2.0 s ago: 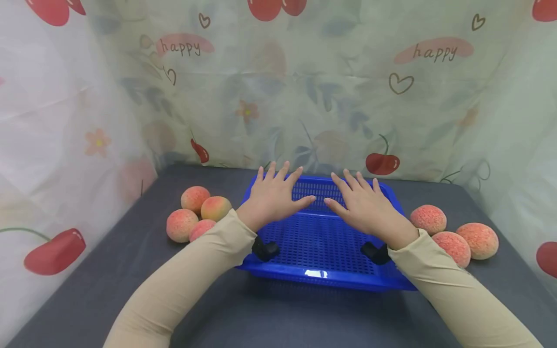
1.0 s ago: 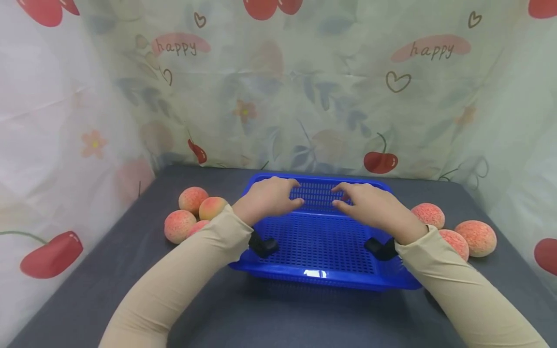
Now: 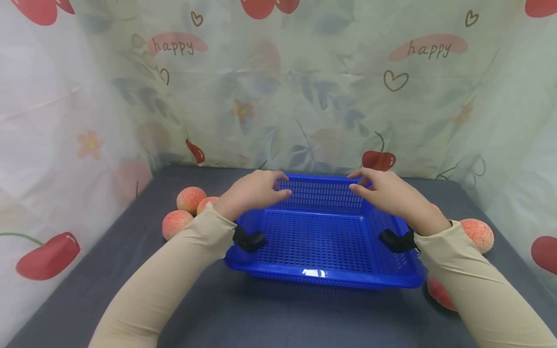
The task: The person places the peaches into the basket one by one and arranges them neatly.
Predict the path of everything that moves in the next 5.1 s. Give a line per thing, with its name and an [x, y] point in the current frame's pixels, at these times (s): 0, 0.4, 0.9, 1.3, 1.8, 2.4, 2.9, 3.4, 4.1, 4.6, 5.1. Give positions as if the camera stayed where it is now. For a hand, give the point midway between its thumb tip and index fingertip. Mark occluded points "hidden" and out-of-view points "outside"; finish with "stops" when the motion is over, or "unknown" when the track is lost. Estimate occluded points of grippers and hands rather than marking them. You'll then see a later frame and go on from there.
yellow peach with red blush: [207, 206] [207, 206] [207, 206] [207, 206] [207, 206] [207, 206] [207, 206] [207, 206] [207, 206] [207, 206] [217, 211]
left hand: [290, 187] [279, 178] [257, 164] [242, 156] [228, 159] [219, 169] [215, 179] [217, 188] [218, 194] [220, 201] [217, 206]
right hand: [347, 184] [356, 180] [373, 186] [384, 193] [390, 202] [393, 212] stops

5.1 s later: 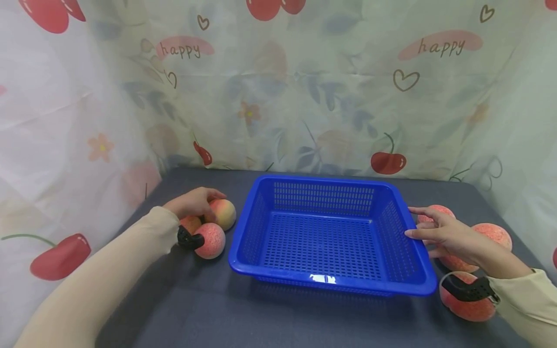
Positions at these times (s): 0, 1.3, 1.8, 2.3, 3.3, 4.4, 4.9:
yellow peach with red blush: [221, 215] [222, 216] [222, 204] [223, 188] [247, 166] [312, 171] [329, 183]
left hand: [223, 209] [226, 210] [227, 199] [228, 182] [250, 161] [312, 166] [330, 178]

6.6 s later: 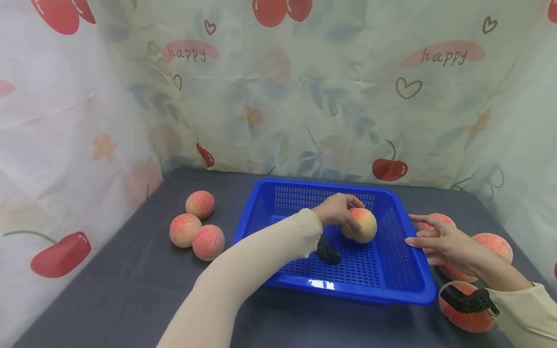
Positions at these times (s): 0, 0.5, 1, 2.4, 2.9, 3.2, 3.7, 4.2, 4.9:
left hand: [360, 220] [364, 222] [367, 223] [366, 221] [354, 206] [346, 192] [315, 159] [249, 146] [205, 197]

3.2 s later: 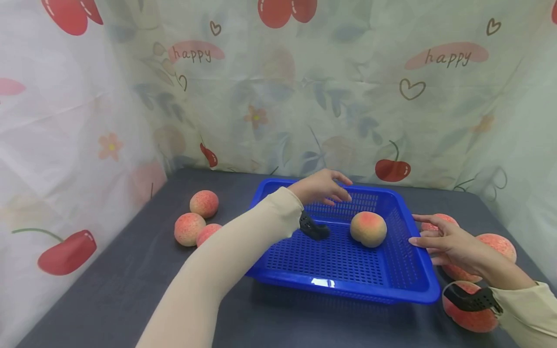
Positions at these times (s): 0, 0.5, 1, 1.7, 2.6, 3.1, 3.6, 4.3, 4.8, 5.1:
pink speckled peach: [209, 236] [209, 236] [209, 236] [209, 236] [209, 236] [209, 236] [212, 242] [213, 243] [214, 233] [211, 218]
left hand: [349, 192] [319, 159] [254, 146] [210, 196] [217, 223] [218, 231] [219, 235] [220, 236] [219, 225] [217, 211]

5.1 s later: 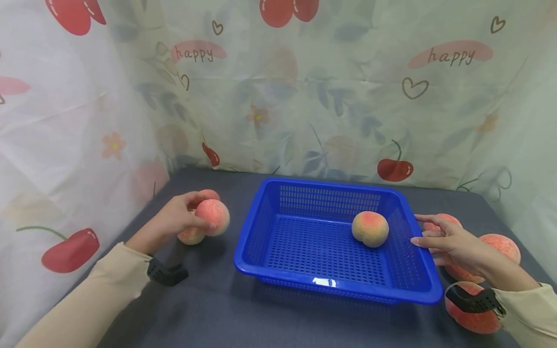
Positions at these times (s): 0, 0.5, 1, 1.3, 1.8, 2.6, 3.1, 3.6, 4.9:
pink speckled peach: [212, 217] [221, 195] [242, 173] [261, 164] [303, 160] [333, 199] [338, 214] [339, 219] [338, 222]
left hand: [218, 210] [225, 189] [246, 167] [263, 159] [303, 157] [333, 194] [338, 209] [339, 215] [338, 219]

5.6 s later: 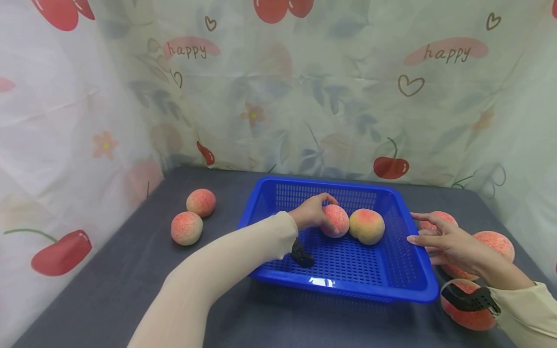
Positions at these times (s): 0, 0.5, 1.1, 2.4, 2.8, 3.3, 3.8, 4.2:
left hand: [334, 218] [334, 217] [332, 209] [259, 160] [219, 163] [183, 182] [183, 206] [188, 217]

